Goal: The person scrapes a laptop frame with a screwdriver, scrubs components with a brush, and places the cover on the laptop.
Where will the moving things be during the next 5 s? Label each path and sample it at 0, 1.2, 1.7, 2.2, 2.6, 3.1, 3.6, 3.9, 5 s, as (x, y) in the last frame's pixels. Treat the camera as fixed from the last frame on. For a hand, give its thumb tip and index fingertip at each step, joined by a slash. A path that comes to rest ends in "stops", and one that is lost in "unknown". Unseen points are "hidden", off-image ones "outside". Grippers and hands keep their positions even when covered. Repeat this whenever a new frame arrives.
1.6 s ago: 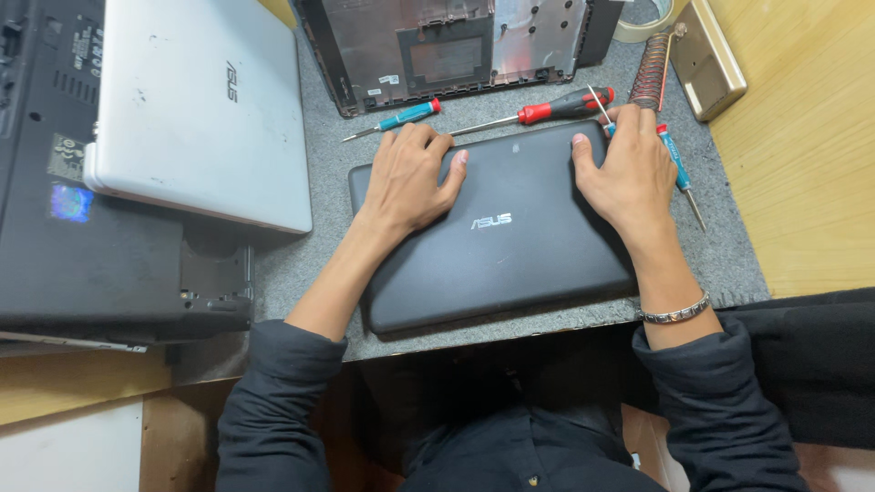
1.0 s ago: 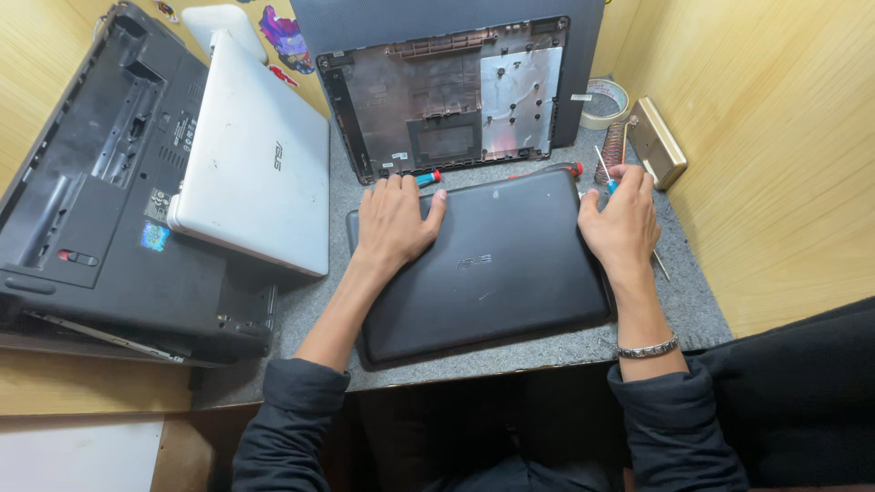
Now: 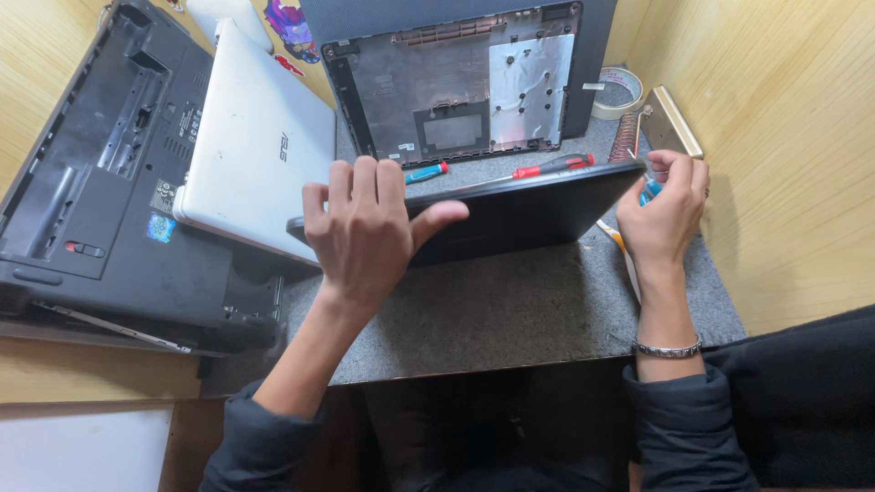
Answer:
black ASUS laptop: (479, 219) (478, 278) stops
left hand: (457, 209)/(389, 202) (499, 355)/(459, 286) (459, 264)/(433, 205) (467, 270)/(433, 227) (441, 276)/(439, 224) (435, 270)/(439, 228) (442, 275)/(439, 234) (435, 233)/(433, 209) (423, 214)/(423, 201)
right hand: (642, 183)/(652, 160) (603, 285)/(604, 281) (616, 286)/(612, 280) (615, 286)/(609, 285) (613, 287)/(606, 286) (607, 289)/(602, 287) (605, 289)/(603, 287) (632, 289)/(627, 286) (647, 229)/(658, 214)

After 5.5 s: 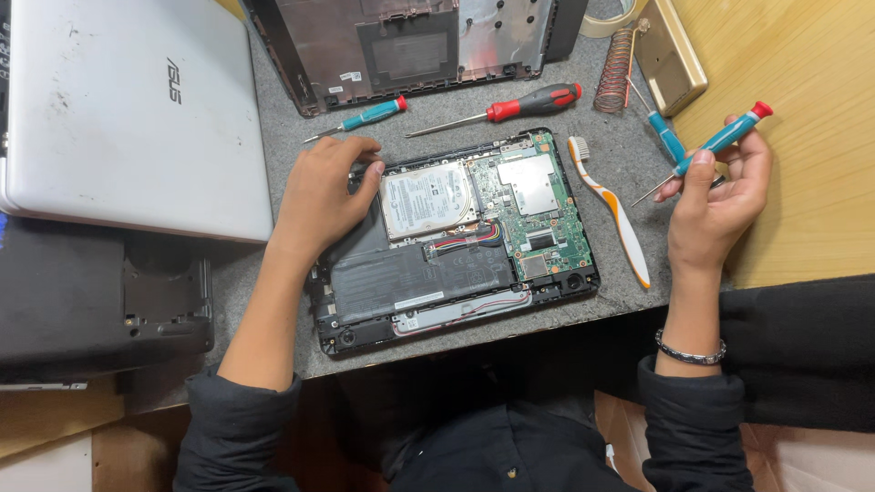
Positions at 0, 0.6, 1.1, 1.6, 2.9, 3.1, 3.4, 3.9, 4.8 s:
orange and white toothbrush: (611, 205) (608, 202) (558, 269) (534, 297) (516, 184) (524, 174) (531, 192) (508, 208) (466, 223)
teal screwdriver with red cap: (706, 153) (612, 171) stops
left hand: (378, 168)/(377, 152) (377, 171)/(376, 155) (400, 185)/(386, 157) (402, 185)/(386, 160) (401, 183)/(388, 157) (403, 183)/(388, 157) (403, 181)/(385, 158) (404, 182)/(386, 157) (353, 154)/(360, 149)
right hand: (708, 151)/(725, 128) (605, 208)/(623, 182) (579, 296)/(563, 262) (549, 342)/(543, 295) (534, 222)/(524, 190) (549, 215)/(536, 182) (557, 228)/(541, 195) (527, 264)/(518, 213) (497, 278)/(478, 225)

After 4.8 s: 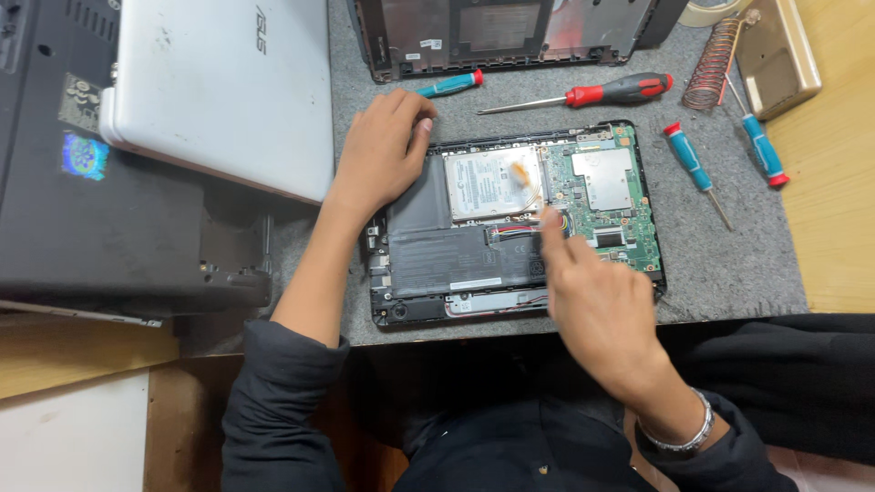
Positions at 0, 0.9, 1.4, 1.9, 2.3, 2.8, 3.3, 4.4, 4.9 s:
black laptop bottom cover: (500, 22) (500, 22) (500, 22) (500, 22) (500, 22) (500, 22) (500, 22) outside outside
orange and white toothbrush: (541, 208) (427, 261) (422, 283) (428, 185) (430, 292) (427, 293) (693, 184) (706, 140) (754, 160)
left hand: (426, 124)/(432, 120) (414, 114)/(422, 121) (416, 119)/(420, 121) (418, 118)/(421, 120) (418, 118)/(420, 121) (404, 87)/(427, 114) (415, 110)/(415, 122) (365, 14)/outside (362, 33)/(352, 1)
right hand: (561, 268)/(548, 212) (474, 289)/(431, 248) (474, 303)/(432, 266) (450, 184)/(431, 190) (497, 303)/(446, 277) (493, 308)/(445, 274) (720, 220)/(714, 179) (698, 154)/(701, 138) (714, 86)/(716, 67)

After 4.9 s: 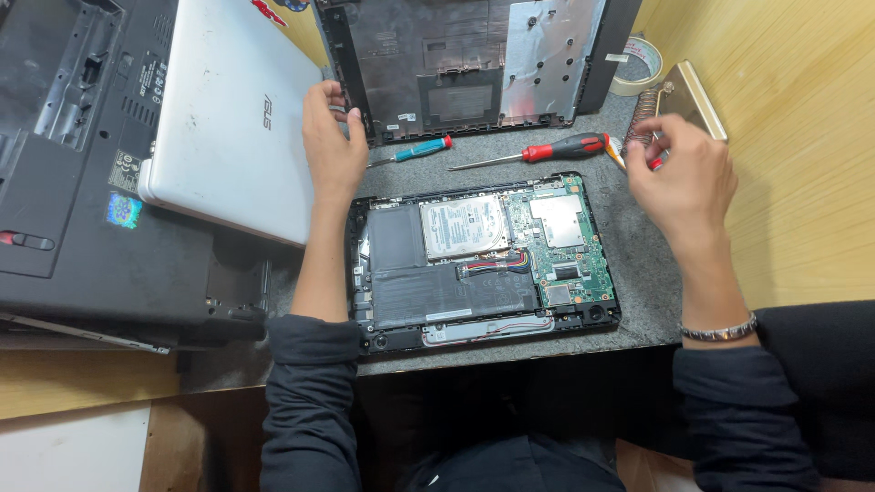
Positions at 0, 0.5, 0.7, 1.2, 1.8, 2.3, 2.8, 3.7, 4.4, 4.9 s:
black laptop bottom cover: (462, 57) (482, 68) (490, 66) (511, 189) (478, 236) (487, 262) (485, 271) (429, 369) (486, 256) (480, 254)
left hand: (351, 114)/(342, 91) (345, 118)/(339, 102) (337, 105)/(333, 89) (357, 283)/(303, 172) (320, 257)/(283, 198) (382, 284)/(337, 224) (386, 289)/(345, 230) (368, 147)/(314, 203) (352, 232)/(333, 277) (355, 230)/(336, 258)
right hand: (638, 146)/(638, 131) (600, 62)/(607, 83) (676, 57)/(623, 75) (696, 183)/(722, 133) (650, 230)/(671, 202) (630, 253)/(640, 232) (625, 269)/(636, 246) outside/(504, 483) (592, 205)/(593, 171) (586, 215)/(585, 181)

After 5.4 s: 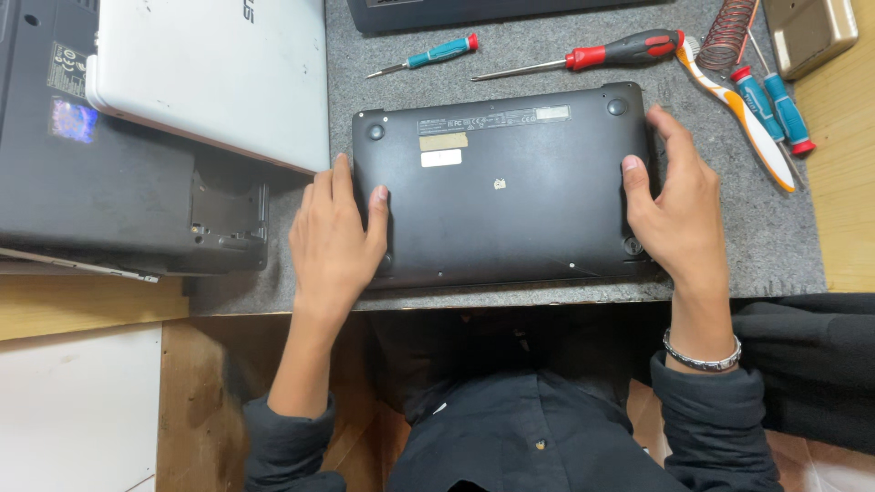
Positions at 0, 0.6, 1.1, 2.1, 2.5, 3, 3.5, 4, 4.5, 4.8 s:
black ASUS laptop: (502, 189) (503, 190) (505, 188) (506, 190) (508, 193) (505, 186) (508, 180) (532, 155) (526, 168) (556, 219)
black laptop bottom cover: (502, 184) (502, 182) (502, 186) (504, 187) (501, 188) (500, 188) (505, 181) (518, 199) (520, 221) (593, 269)
left hand: (380, 191)/(343, 158) (394, 209)/(353, 170) (400, 194)/(351, 154) (419, 116)/(399, 109) (465, 200)/(418, 141) (447, 193)/(408, 138) (399, 126)/(345, 117) (260, 132)/(292, 141) (260, 195)/(270, 162) (580, 268)/(493, 226)
right hand: (633, 162)/(652, 111) (615, 183)/(642, 128) (602, 185)/(638, 125) (600, 104)/(625, 79) (533, 200)/(552, 138) (540, 192)/(568, 129) (606, 111)/(661, 93) (861, 114)/(795, 155) outside/(778, 120) (845, 181)/(711, 186)

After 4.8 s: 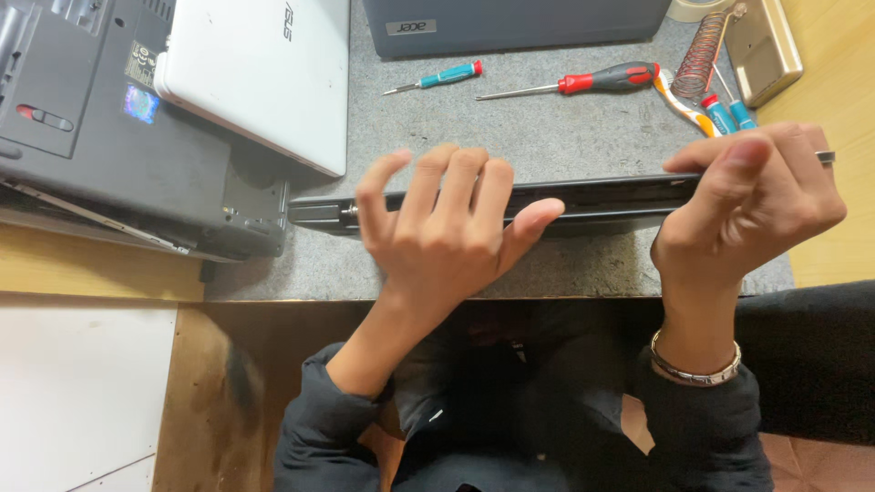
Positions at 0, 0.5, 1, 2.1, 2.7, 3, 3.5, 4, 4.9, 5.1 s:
black ASUS laptop: (547, 205) (541, 180) (517, 156) (506, 155) (522, 199) (525, 161) (527, 184) (544, 219) (517, 132) (515, 133)
black laptop bottom cover: (574, 225) (535, 198) (507, 179) (495, 179) (520, 218) (521, 186) (529, 196) (541, 236) (511, 147) (509, 148)
left hand: (561, 206)/(493, 190) (607, 158)/(539, 169) (570, 100)/(537, 129) (380, 139)/(375, 121) (275, 233)/(330, 212) (307, 204)/(334, 154) (320, 214)/(320, 192) (398, 241)/(376, 202) (446, 224)/(350, 170) (440, 223)/(360, 177)
right hand: (760, 143)/(672, 167) (654, 148)/(602, 153) (629, 94)/(615, 142) (670, 108)/(689, 59) (801, 190)/(735, 188) (750, 151)/(704, 119) (747, 173)/(711, 160) (614, 228)/(636, 182) (555, 224)/(654, 148) (554, 220)/(644, 160)

